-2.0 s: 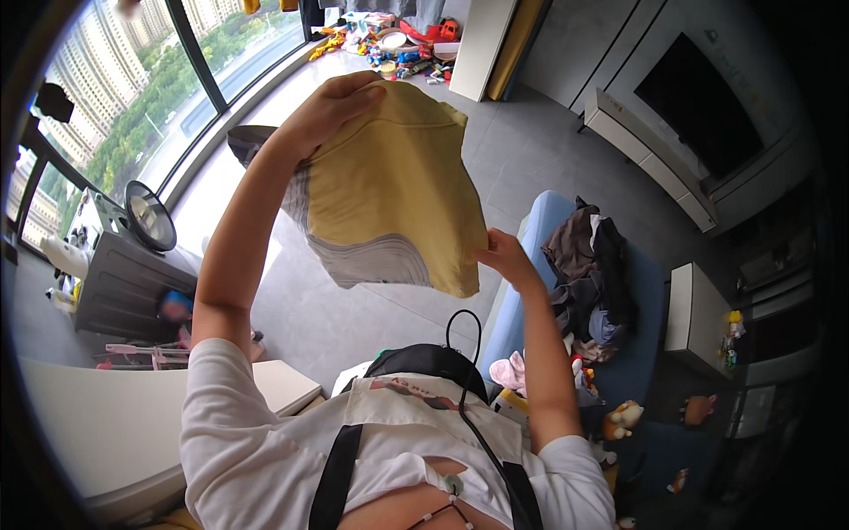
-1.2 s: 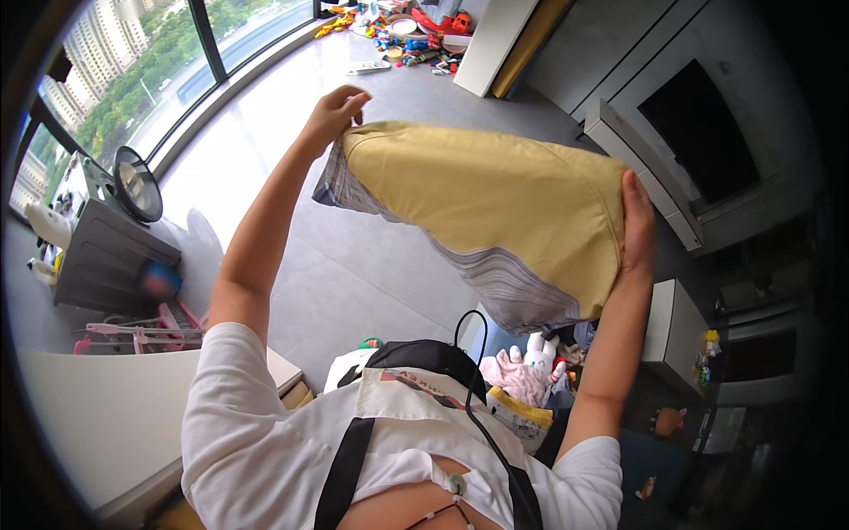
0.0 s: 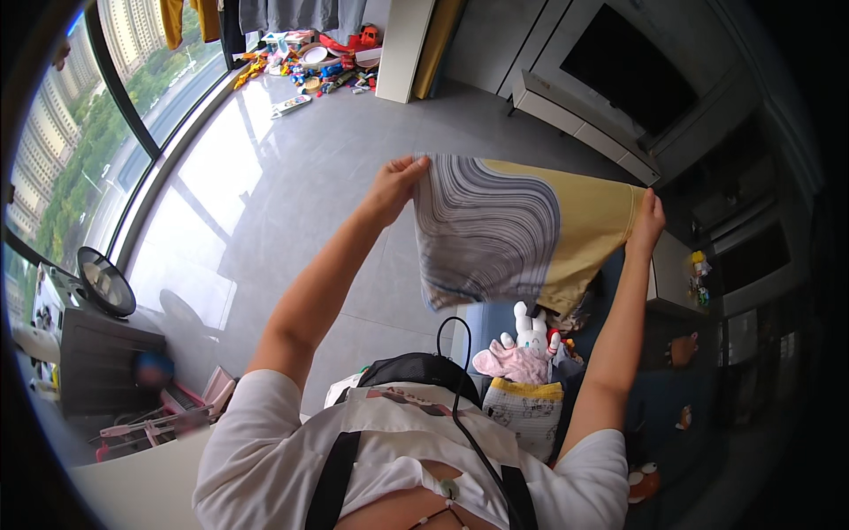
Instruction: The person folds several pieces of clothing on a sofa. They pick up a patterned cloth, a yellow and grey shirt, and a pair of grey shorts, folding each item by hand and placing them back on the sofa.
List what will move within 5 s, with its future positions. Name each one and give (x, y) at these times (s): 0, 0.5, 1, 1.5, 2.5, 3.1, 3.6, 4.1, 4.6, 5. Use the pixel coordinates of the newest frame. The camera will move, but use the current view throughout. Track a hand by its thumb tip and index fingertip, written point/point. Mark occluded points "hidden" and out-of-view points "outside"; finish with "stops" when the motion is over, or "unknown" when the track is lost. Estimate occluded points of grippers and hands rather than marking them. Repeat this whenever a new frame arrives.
yellow and grey wave-patterned pillowcase: (517, 228) (547, 241) (614, 389) (549, 450) (519, 446) (518, 437) stops
blue and grey pillowcase: hidden (568, 377) (568, 377) (568, 377) (568, 377) (568, 377) (563, 401) (574, 392) (593, 319) (551, 238)
left hand: (428, 169)/(437, 171) (476, 175)/(475, 170) (598, 313)/(601, 312) (531, 395)/(537, 391) (495, 398)/(506, 395) (522, 410)/(538, 407) (511, 388)/(522, 374) (505, 370)/(505, 364) (505, 338)/(507, 320) (463, 292)/(459, 274)
right hand: (648, 189)/(641, 187) (646, 267)/(646, 259) (658, 434)/(657, 430) (515, 524)/(516, 524) (490, 485)/(500, 488) (520, 465)/(535, 463) (537, 456)/(540, 458) (613, 409)/(607, 407) (665, 331)/(655, 317) (663, 248)/(645, 227)

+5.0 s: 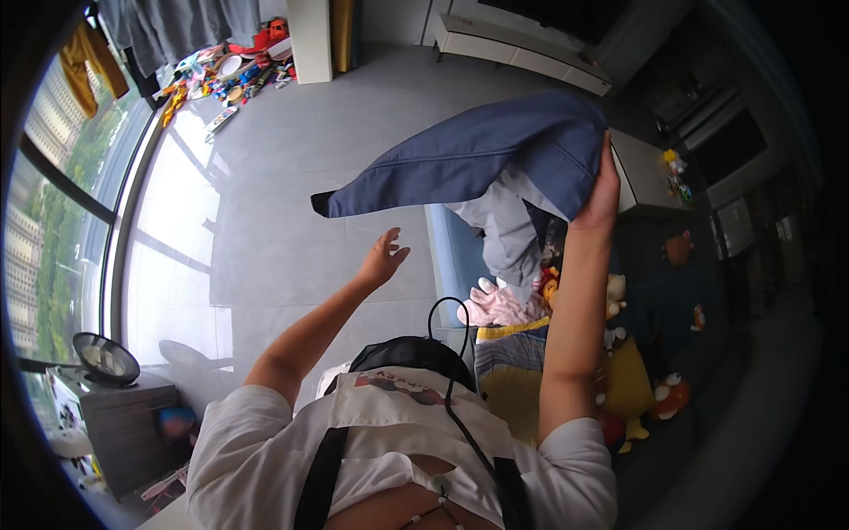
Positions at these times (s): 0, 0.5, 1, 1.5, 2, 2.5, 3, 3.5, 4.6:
blue and grey pillowcase: (491, 166) (439, 182) (338, 172) (291, 186) (309, 228) (266, 250) (241, 253) (272, 232) (307, 205)
left hand: (407, 249)/(399, 232) (299, 172)/(335, 164) (267, 124)/(273, 118) (313, 150)/(317, 146) (296, 182)/(309, 174) (283, 226)/(284, 223) (229, 237)/(226, 223) (258, 272)/(253, 262) (207, 241)/(207, 227)
right hand: (608, 137)/(578, 119) (535, 92)/(501, 84) (460, 141)/(455, 143) (370, 127)/(366, 134) (305, 190)/(305, 198) (312, 218)/(318, 212) (244, 227)/(246, 213) (281, 172)/(276, 172) (359, 133)/(342, 133)

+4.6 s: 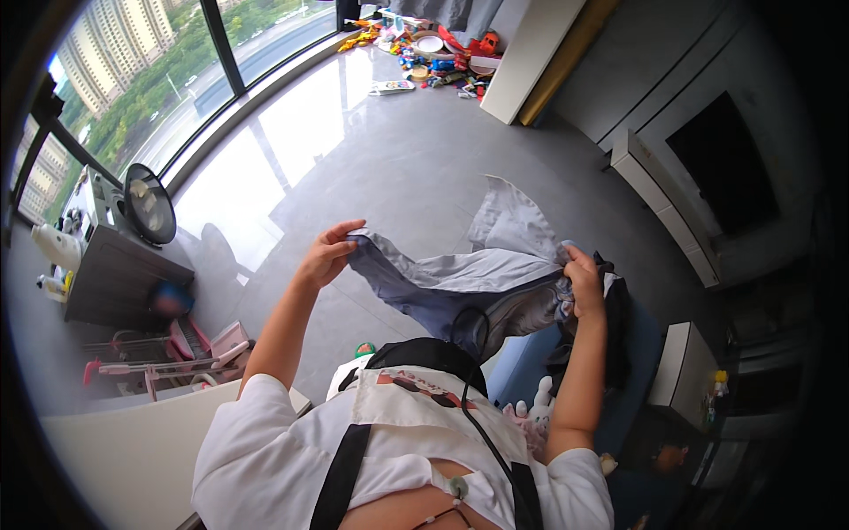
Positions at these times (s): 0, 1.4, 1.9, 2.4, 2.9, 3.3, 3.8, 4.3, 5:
blue and grey pillowcase: (471, 281) (399, 246) (383, 243) (373, 268) (345, 252) (360, 246) (368, 249) (368, 255) (401, 250)
left hand: (354, 239)/(362, 224) (334, 202)/(343, 192) (280, 209)/(284, 200) (290, 288)/(295, 282) (242, 227)/(248, 219) (255, 231)/(259, 225) (257, 213)/(255, 205) (279, 204)/(270, 184) (308, 208)/(308, 204)
right hand: (566, 268)/(552, 252) (504, 256)/(510, 255) (487, 221)/(476, 210) (465, 248)/(456, 244) (463, 208)/(456, 210) (486, 205)/(476, 204) (503, 217)/(489, 213) (515, 244)/(506, 230) (518, 230)/(518, 231)

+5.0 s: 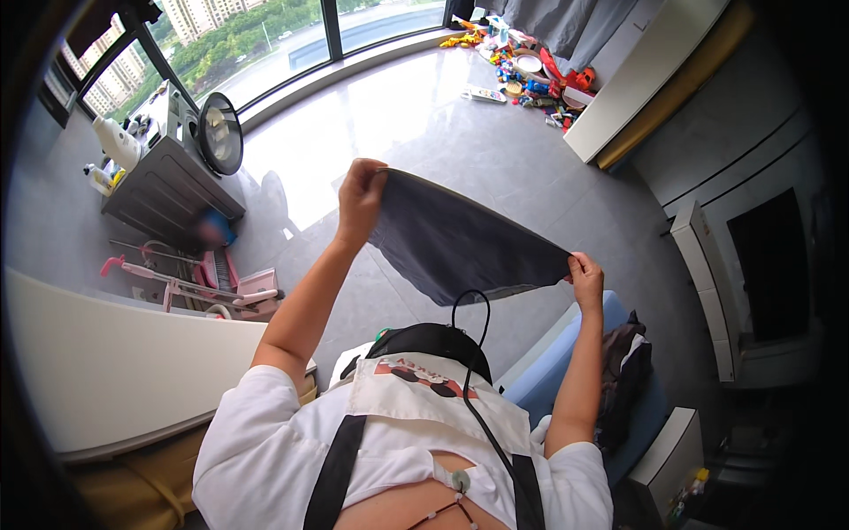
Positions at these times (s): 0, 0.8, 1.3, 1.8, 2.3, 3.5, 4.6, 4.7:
blue and grey pillowcase: (458, 241) (464, 257) (472, 252) (480, 239) (494, 228) (509, 249) outside outside
left hand: (385, 173)/(385, 170) (387, 192)/(382, 180) (388, 191)/(394, 188) (385, 170)/(391, 163) (411, 223)/(415, 214) (447, 199)/(449, 178) (579, 499)/(585, 504) (563, 522)/(567, 529)
right hand: (570, 258)/(569, 259) (589, 274)/(590, 275) (600, 257)/(603, 263) (610, 254)/(615, 254) (571, 273)/(570, 265) (610, 265)/(609, 261) outside outside

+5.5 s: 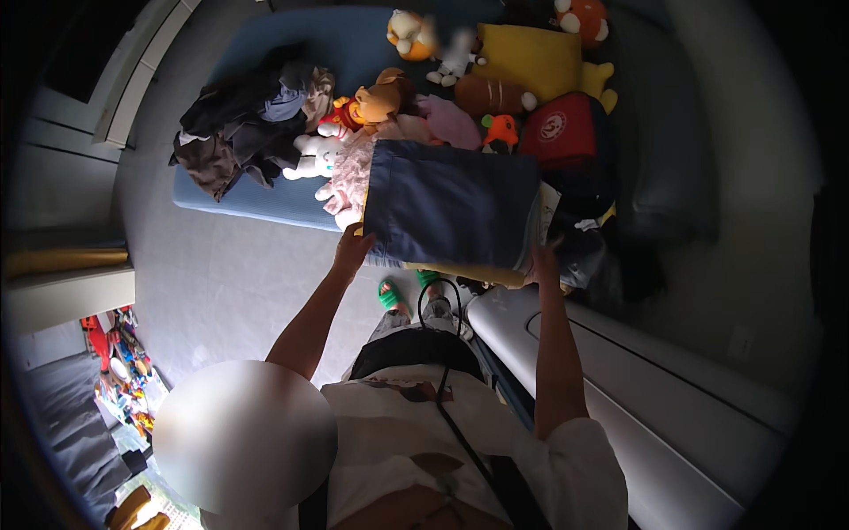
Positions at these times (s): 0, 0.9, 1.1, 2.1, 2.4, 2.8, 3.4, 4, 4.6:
blue and grey pillowcase: (454, 207) (456, 222) (453, 230) (443, 240) (445, 236) (458, 231) (462, 222) (472, 187) (472, 187)
left hand: (372, 238)/(370, 230) (413, 245)/(423, 224) (437, 230)/(439, 203) (392, 163)/(393, 162) (392, 154)/(394, 147) (439, 183)/(438, 166) (422, 245)/(419, 212) (319, 328)/(313, 323) (252, 327)/(252, 323)
right hand: (533, 252)/(536, 247) (453, 254)/(447, 233) (457, 227)/(454, 203) (506, 181)/(511, 176) (513, 175)/(516, 172) (476, 194)/(479, 175) (480, 268)/(484, 237) (437, 224)/(438, 218) (315, 193)/(316, 190)

